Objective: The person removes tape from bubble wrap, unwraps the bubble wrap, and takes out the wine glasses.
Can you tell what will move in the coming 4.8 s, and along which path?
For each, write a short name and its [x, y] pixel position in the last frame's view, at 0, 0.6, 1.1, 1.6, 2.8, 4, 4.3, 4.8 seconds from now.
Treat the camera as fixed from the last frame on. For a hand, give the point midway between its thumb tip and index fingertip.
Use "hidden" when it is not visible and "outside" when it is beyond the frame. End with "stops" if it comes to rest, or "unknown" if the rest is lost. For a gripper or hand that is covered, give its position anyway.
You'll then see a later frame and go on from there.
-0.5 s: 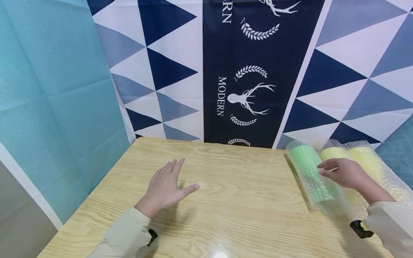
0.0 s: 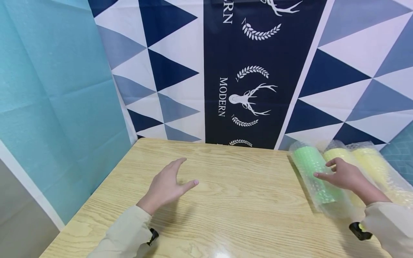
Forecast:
green plastic wine glass: [314, 171] [315, 171] [314, 171] [309, 174] [285, 177] [269, 178] [265, 179] [265, 180]
clear bubble wrap sheet: [318, 179] [319, 179] [318, 180] [313, 182] [289, 186] [272, 188] [267, 189] [267, 190]
left hand: [198, 170] [203, 170] [209, 172] [210, 174] [218, 173] [238, 179] [243, 181] [242, 182]
right hand: [329, 171] [328, 171] [327, 173] [322, 176] [302, 181] [287, 185] [283, 187] [287, 177]

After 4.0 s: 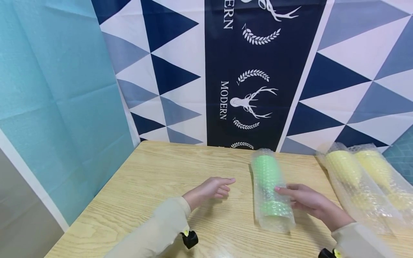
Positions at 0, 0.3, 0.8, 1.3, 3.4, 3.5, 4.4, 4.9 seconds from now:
green plastic wine glass: [270, 181] [266, 181] [266, 181] [263, 181] [259, 185] [260, 185] [257, 186] [253, 187]
clear bubble wrap sheet: [272, 190] [267, 191] [268, 191] [265, 191] [258, 193] [259, 193] [256, 195] [252, 196]
left hand: [239, 182] [245, 183] [243, 184] [242, 184] [258, 198] [258, 199] [248, 194] [251, 196]
right hand: [289, 188] [285, 189] [288, 180] [270, 178] [274, 193] [277, 190] [271, 188] [267, 193]

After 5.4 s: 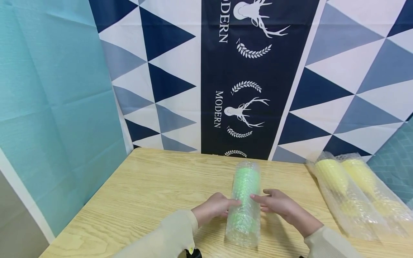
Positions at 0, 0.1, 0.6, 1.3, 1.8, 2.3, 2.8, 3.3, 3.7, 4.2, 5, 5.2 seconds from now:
green plastic wine glass: [246, 195] [246, 195] [239, 197] [236, 195] [235, 194] [234, 195] [235, 196] [236, 196] [235, 196] stops
clear bubble wrap sheet: [245, 204] [245, 204] [241, 207] [235, 205] [235, 205] [234, 205] [235, 206] [236, 206] [236, 205] [233, 205] stops
left hand: [244, 205] [244, 205] [242, 206] [240, 197] [240, 200] [237, 197] [238, 197] [238, 197] [237, 197] [236, 196] [233, 198] [232, 198]
right hand: [265, 194] [264, 193] [254, 197] [253, 197] [255, 183] [245, 178] [242, 176] [247, 175] [249, 174] [247, 175] [244, 176] [243, 176]

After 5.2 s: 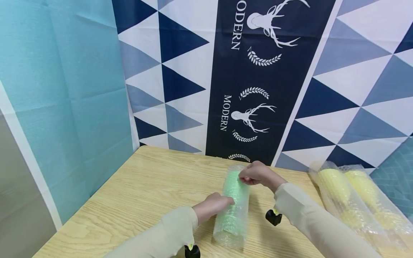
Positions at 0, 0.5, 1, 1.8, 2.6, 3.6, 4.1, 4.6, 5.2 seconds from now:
clear bubble wrap sheet: [233, 207] [233, 207] [235, 207] [245, 211] [247, 211] [245, 209] [245, 208] [244, 208] [235, 208]
left hand: [234, 200] [235, 200] [233, 200] [233, 200] [233, 199] [233, 199] [234, 194] [247, 209] [221, 208]
right hand: [246, 178] [247, 178] [252, 179] [276, 194] [276, 190] [267, 227] stops

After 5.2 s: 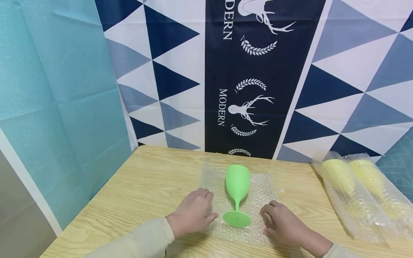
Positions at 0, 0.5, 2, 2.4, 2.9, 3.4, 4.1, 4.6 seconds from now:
left hand: [221, 206] [209, 213] [220, 201] [236, 163] [240, 165] [244, 167] [255, 170] [253, 170]

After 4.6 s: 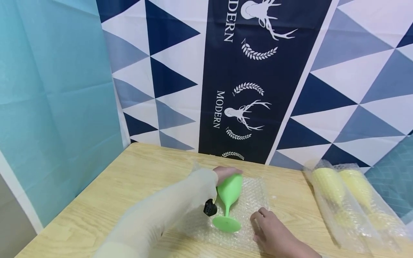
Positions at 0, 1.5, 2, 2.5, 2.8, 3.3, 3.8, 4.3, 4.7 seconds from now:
green plastic wine glass: [229, 195] [226, 206] [219, 203] [216, 205] [214, 201] [205, 178] [187, 153] [166, 146] [158, 150]
left hand: [245, 175] [238, 181] [232, 181] [229, 184] [227, 182] [218, 161] [196, 135] [172, 128] [165, 134]

